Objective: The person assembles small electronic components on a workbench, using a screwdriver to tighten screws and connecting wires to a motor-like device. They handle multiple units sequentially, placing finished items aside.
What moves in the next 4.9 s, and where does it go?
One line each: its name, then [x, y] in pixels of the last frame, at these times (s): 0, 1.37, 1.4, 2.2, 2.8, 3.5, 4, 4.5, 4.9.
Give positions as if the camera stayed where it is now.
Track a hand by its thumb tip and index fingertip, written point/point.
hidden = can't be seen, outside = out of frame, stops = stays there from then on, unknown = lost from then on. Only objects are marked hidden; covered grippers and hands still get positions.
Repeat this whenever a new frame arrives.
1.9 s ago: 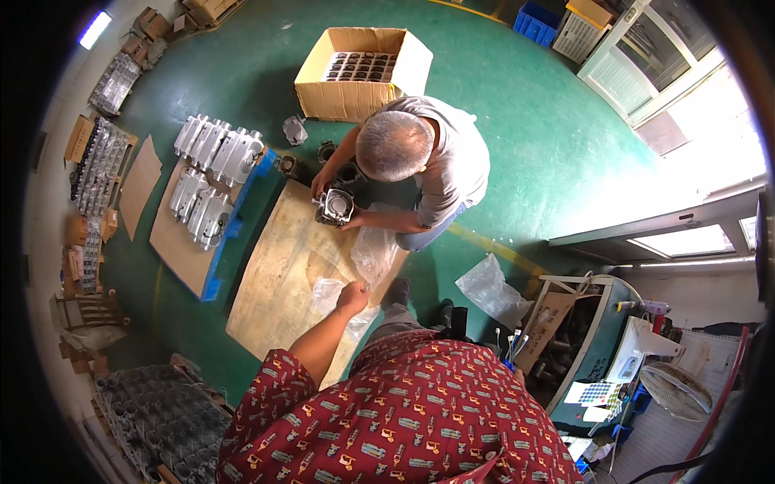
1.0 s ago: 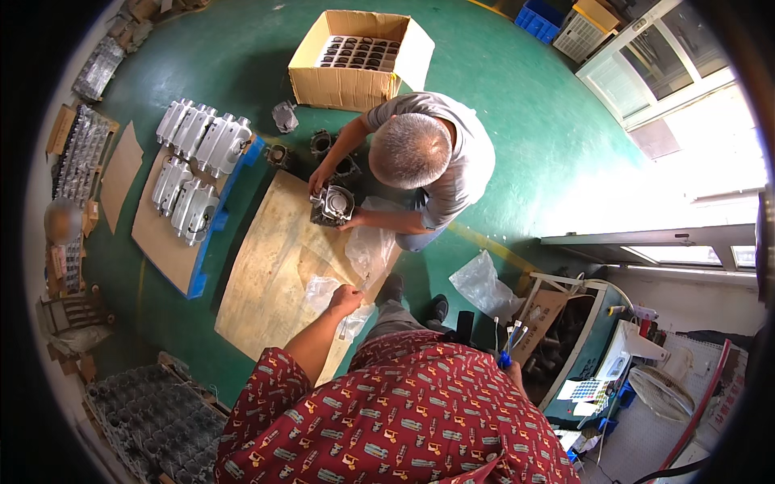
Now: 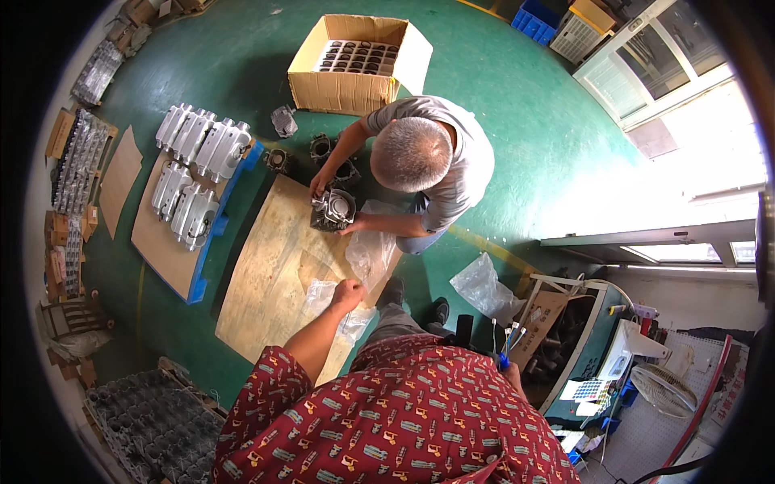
bunch of wired sensors with blue caps: [501, 361] [502, 349] [501, 350] [503, 361] [499, 367] [491, 385] [499, 428] outside outside
wired sensor with blue cap: hidden hidden hidden hidden hidden hidden [462, 374] [472, 481] outside
left hand: [363, 283]/[359, 292] [336, 266]/[333, 272] [324, 250]/[322, 257] [366, 283]/[362, 286] [365, 289]/[361, 293] [371, 303]/[366, 305] [455, 378]/[450, 378] [471, 481]/[466, 478] outside
right hand: [491, 370]/[494, 370] [489, 358]/[496, 358] [488, 359]/[495, 359] [492, 367]/[495, 368] [491, 374]/[492, 376] [480, 390]/[481, 393] [487, 427]/[484, 430] outside outside

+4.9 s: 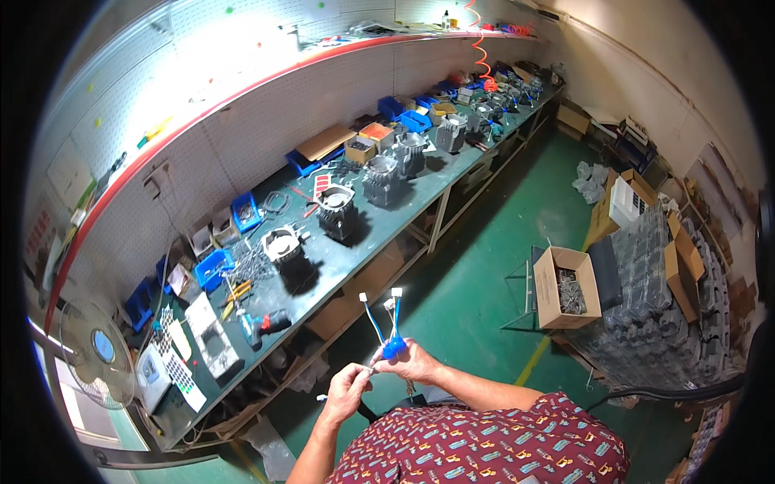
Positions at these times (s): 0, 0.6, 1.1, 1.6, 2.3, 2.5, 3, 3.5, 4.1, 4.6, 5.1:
bunch of wired sensors with blue caps: [392, 346] [431, 230] [438, 184] [466, 152] [464, 135] stops
wired sensor with blue cap: [348, 384] [392, 269] [400, 212] [432, 170] [443, 148] [442, 150] [443, 156] stops
left hand: [369, 372]/[373, 375] [407, 259]/[408, 262] [413, 208]/[412, 212] [438, 166]/[437, 172] [445, 144]/[445, 149] stops
right hand: [378, 366]/[378, 361] [415, 241]/[415, 240] [422, 191]/[422, 192] [454, 154]/[454, 157] [457, 138]/[463, 137] [461, 135]/[463, 133] stops

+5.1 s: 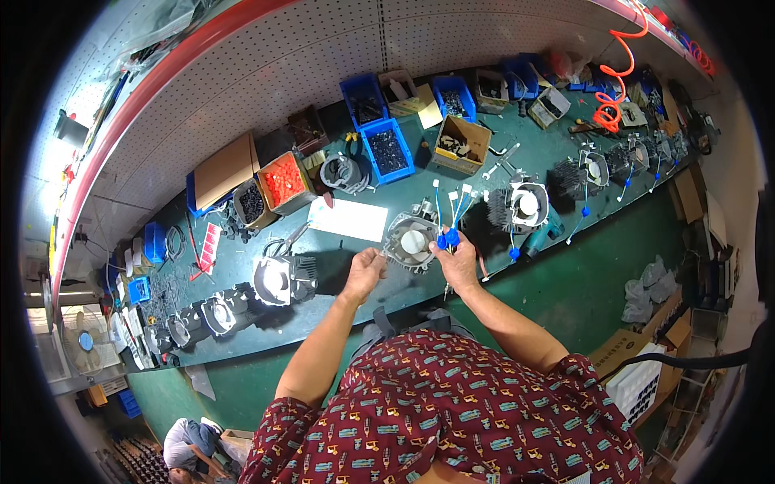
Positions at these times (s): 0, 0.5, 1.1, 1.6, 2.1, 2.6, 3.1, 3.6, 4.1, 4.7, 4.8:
wired sensor with blue cap: [363, 287] [365, 292] [364, 294] [346, 285] [362, 295] [360, 289] [389, 298] [343, 263] [377, 294] [374, 302] [376, 303]
left hand: [385, 255]/[385, 262] [386, 261]/[382, 264] [383, 259]/[389, 264] [386, 259]/[381, 261] [387, 260]/[382, 260] [372, 300]/[360, 287] [382, 307]/[378, 302] [345, 274]/[345, 281] [367, 289]/[374, 281] [384, 257]/[384, 263] [384, 257]/[384, 263]

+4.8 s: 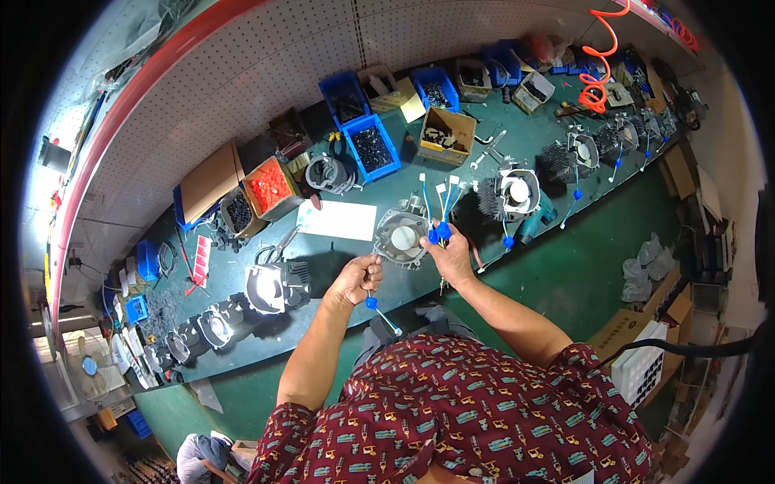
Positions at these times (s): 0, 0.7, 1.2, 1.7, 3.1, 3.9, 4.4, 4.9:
wired sensor with blue cap: [372, 302] [368, 299] [359, 299] [360, 299] [359, 297] [354, 291] [336, 286] [342, 288]

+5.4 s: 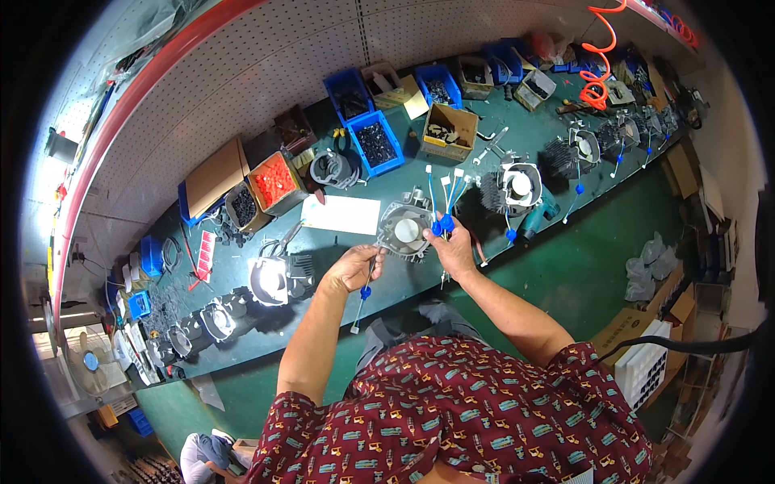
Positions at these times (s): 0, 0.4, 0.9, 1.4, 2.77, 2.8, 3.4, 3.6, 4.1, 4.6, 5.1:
bunch of wired sensors with blue caps: [443, 225] [440, 225] [445, 223] [443, 224] [455, 210] [454, 210] [454, 192] [453, 190] [454, 191] [443, 208] [450, 208]
wired sensor with blue cap: [364, 293] [350, 281] [368, 286] [370, 293] hidden hidden [354, 271] [355, 271] [357, 271] [372, 284] [352, 284]
left hand: [379, 248]/[383, 252] [381, 251]/[379, 252] [382, 247]/[381, 252] [378, 247]/[384, 253] [387, 244]/[387, 247] [388, 241]/[390, 246] [393, 236]/[390, 232] [395, 230]/[396, 236] [393, 236]/[389, 237] [381, 243]/[386, 248] [378, 249]/[374, 249]
right hand: [426, 232]/[433, 217] [426, 232]/[433, 217] [426, 232]/[433, 217] [426, 232]/[433, 219] [431, 227]/[438, 219] [434, 225]/[441, 218] [439, 205]/[450, 205] [439, 204]/[450, 204] [441, 207]/[450, 203] [429, 222]/[436, 218] [436, 221]/[442, 218]

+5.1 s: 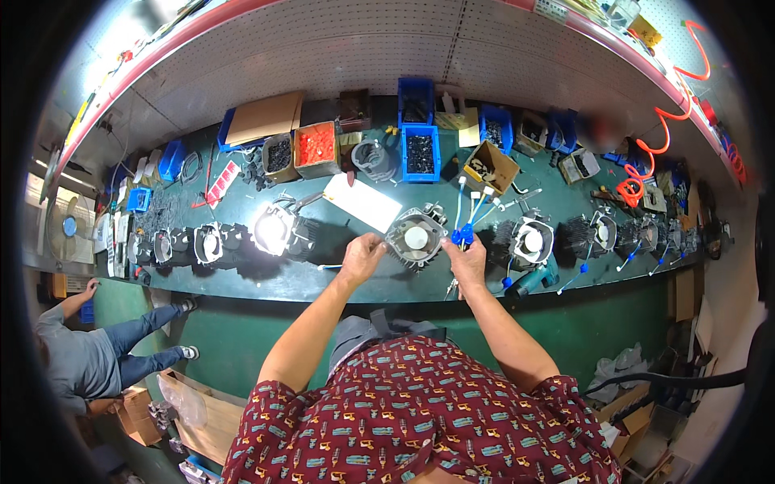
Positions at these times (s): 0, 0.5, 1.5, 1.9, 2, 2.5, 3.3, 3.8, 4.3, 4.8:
bunch of wired sensors with blue caps: [463, 236] [403, 241] [326, 226] [345, 226] [335, 233] [307, 212] [301, 210] stops
wired sensor with blue cap: [345, 266] [318, 264] stops
wired sensor with blue cap: hidden hidden [260, 264] [248, 247] [255, 258] [255, 280] [261, 293] [261, 297] [259, 284] [265, 291]
left hand: [383, 246]/[378, 244] [373, 242]/[380, 233] [259, 276]/[264, 263] [254, 235]/[256, 218] [262, 240]/[263, 223] [260, 278]/[263, 272] [269, 266]/[276, 273] [273, 265]/[275, 270] stops
right hand: [445, 242]/[452, 242] [384, 256]/[379, 250] [305, 230]/[297, 237] [325, 227]/[327, 228] [318, 236]/[321, 239] [300, 225]/[305, 210] [299, 223]/[296, 208] [296, 223]/[291, 213] stops

